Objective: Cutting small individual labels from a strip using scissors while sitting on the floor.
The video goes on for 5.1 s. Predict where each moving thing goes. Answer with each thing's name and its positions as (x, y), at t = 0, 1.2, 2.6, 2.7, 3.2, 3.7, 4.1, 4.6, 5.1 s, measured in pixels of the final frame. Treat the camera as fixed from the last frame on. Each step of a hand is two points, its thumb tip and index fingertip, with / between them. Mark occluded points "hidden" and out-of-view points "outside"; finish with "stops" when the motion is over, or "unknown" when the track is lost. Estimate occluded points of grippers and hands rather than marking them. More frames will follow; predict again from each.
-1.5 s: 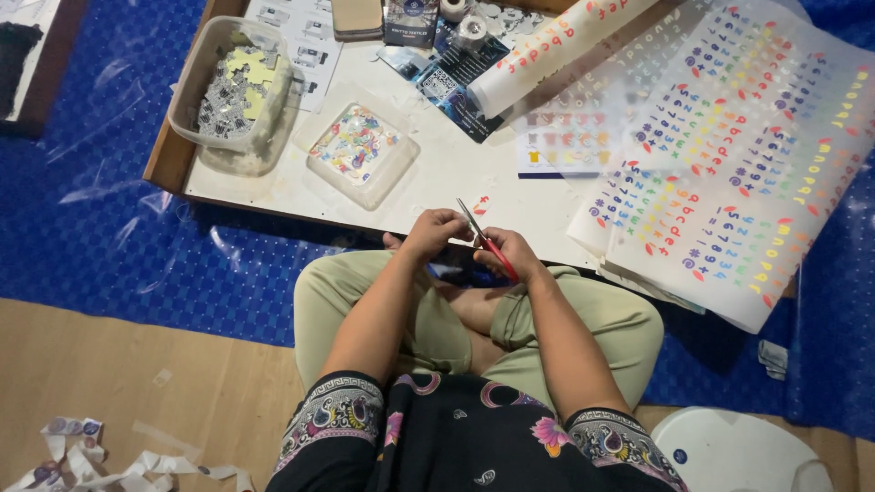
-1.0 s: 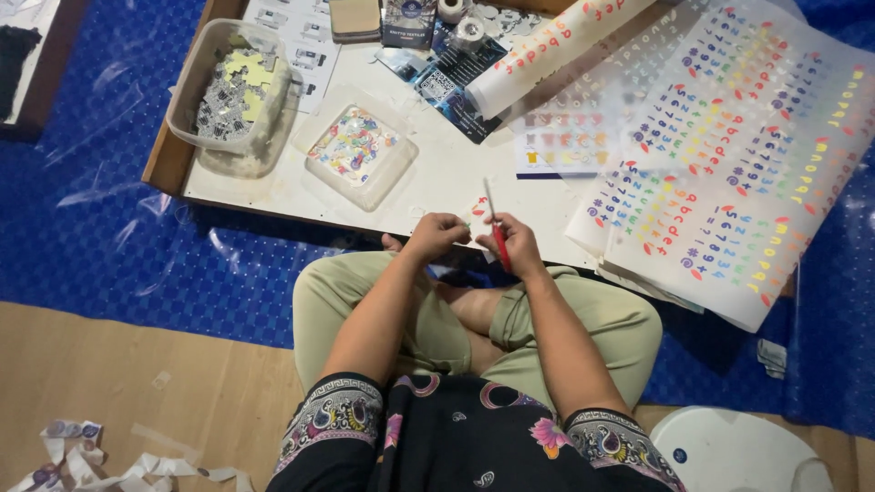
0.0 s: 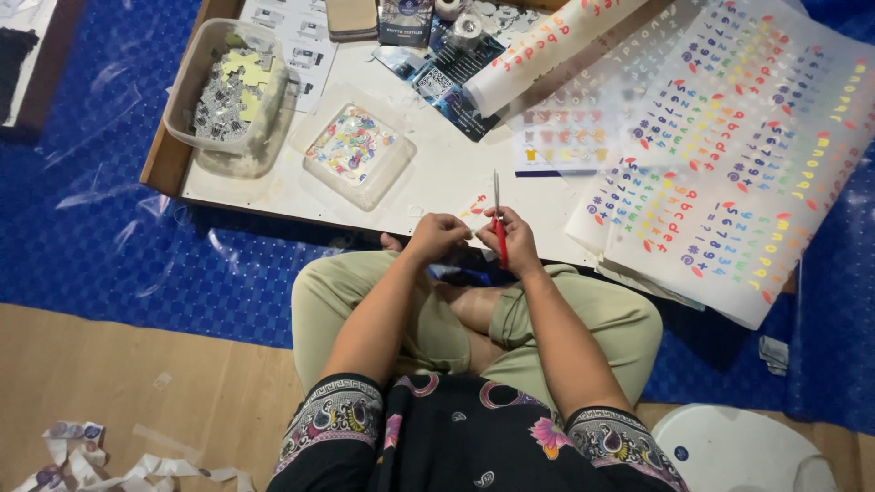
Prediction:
red-handled scissors: (499, 225) (476, 241) (477, 242) (477, 242) (479, 240) (480, 240) (483, 243) (487, 249) (491, 236)
small green label: (473, 235) (467, 219) (468, 217) (468, 217) (469, 217) (466, 214) (465, 219) (462, 227) (473, 211)
right hand: (479, 234)/(486, 215) (458, 243)/(461, 243) (457, 248)/(462, 241) (457, 249)/(462, 241) (459, 247)/(463, 241) (464, 249)/(467, 244) (471, 255)/(472, 247) (479, 267)/(479, 259) (479, 253)/(480, 244)

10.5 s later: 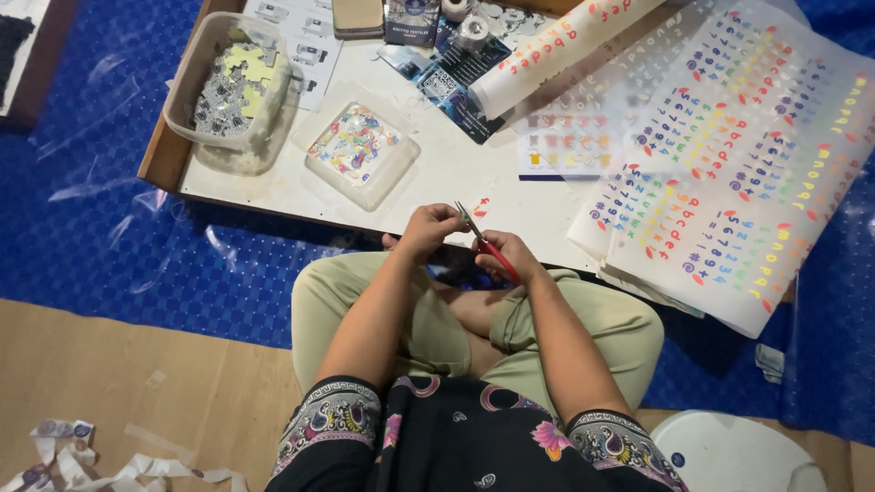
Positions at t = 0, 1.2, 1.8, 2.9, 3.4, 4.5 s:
red-handled scissors: (485, 243) (483, 238) (484, 238) (504, 227) (505, 215) (519, 213)
translucent label strip with red prints: (480, 209) (480, 209) (480, 209) (480, 209) (480, 209) (492, 231)
left hand: (462, 223)/(464, 222) (462, 216)/(462, 218) (462, 216)/(463, 218) (359, 150)/(343, 148) (475, 232)/(476, 208) (495, 242)/(498, 239)
right hand: (472, 261)/(476, 252) (470, 256)/(474, 245) (472, 253)/(475, 246) (483, 231)/(496, 226) (488, 224)/(507, 213) (494, 219)/(508, 208)

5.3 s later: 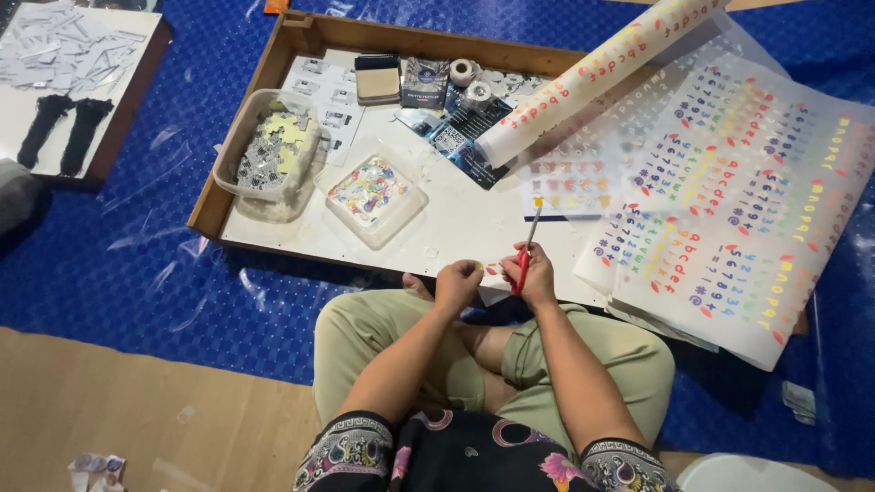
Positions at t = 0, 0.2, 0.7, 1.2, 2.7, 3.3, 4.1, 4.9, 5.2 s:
red-handled scissors: (526, 254) (527, 253) (487, 281) (485, 276) (495, 264) (501, 263) (480, 277) stops
translucent label strip with red prints: (489, 269) (484, 259) (455, 228) (475, 238) (481, 247) stops
small yellow label: hidden hidden hidden (466, 249) (481, 275) (480, 272) (460, 244) (466, 245) (468, 249)
left hand: (482, 273)/(479, 269) (470, 265)/(471, 262) (450, 240)/(444, 236) (463, 247)/(458, 243) (479, 283)/(482, 275) (478, 276)/(475, 277) (457, 248)/(455, 247) (464, 249)/(460, 251) (464, 251)/(460, 253)
right hand: (503, 263)/(517, 247) (506, 262)/(519, 248) (475, 294)/(472, 280) (470, 289)/(474, 276) (482, 277)/(488, 258) (483, 274)/(492, 255) (465, 288)/(471, 279) stops

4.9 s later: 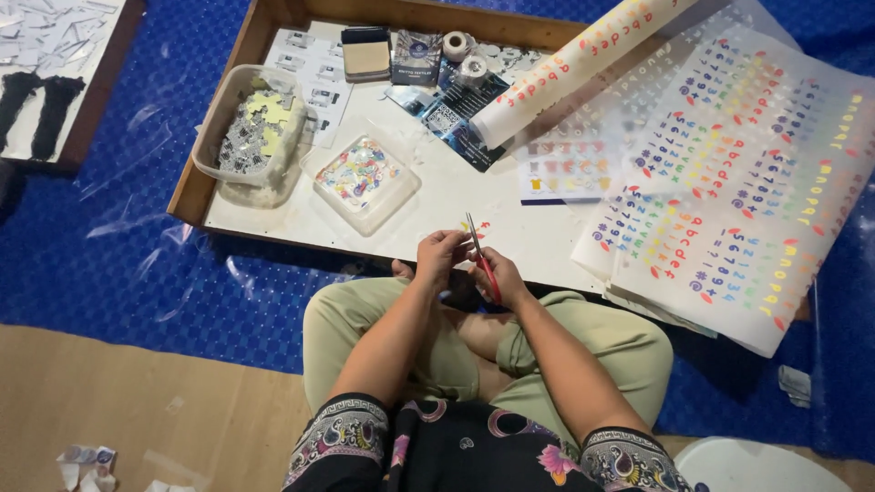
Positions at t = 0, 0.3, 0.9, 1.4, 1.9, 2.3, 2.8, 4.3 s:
red-handled scissors: (483, 260) (484, 260) (488, 260) (491, 260) (491, 258) (505, 248) (488, 257) (484, 258)
small yellow label: (466, 230) (468, 234) (470, 232) (471, 236) (475, 239) (476, 259) hidden (472, 238)
left hand: (465, 234)/(460, 236) (465, 236)/(460, 238) (466, 240)/(463, 242) (466, 241)/(463, 243) (468, 245)/(467, 246) (473, 264)/(470, 264) (478, 270)/(472, 270) (467, 236)/(464, 240)
right hand: (466, 269)/(472, 261) (468, 272)/(473, 263) (474, 275)/(477, 266) (477, 277)/(481, 269) (474, 277)/(480, 265) (483, 260)/(493, 241) (479, 273)/(480, 253) (465, 271)/(471, 261)

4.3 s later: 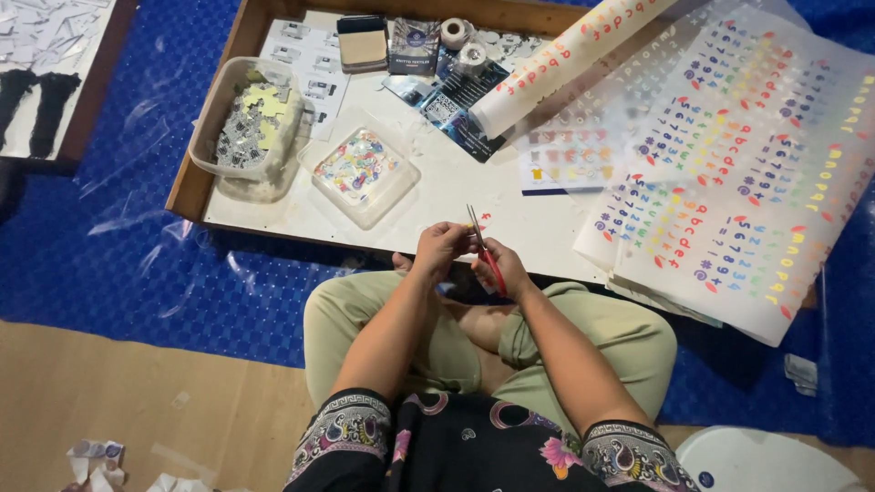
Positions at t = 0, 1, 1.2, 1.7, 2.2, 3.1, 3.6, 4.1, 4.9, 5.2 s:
small yellow label: (473, 230) (473, 226) (473, 224) (468, 222) (468, 225) (468, 227) (456, 216) (454, 215) (468, 229) (469, 231)
left hand: (468, 228)/(464, 232) (469, 227)/(466, 230) (471, 229)/(468, 231) (462, 225)/(462, 225) (463, 224)/(463, 225) (466, 229)/(467, 232) (454, 222)/(454, 220) (452, 218)/(453, 217) (469, 233)/(469, 234) (469, 233)/(469, 234)

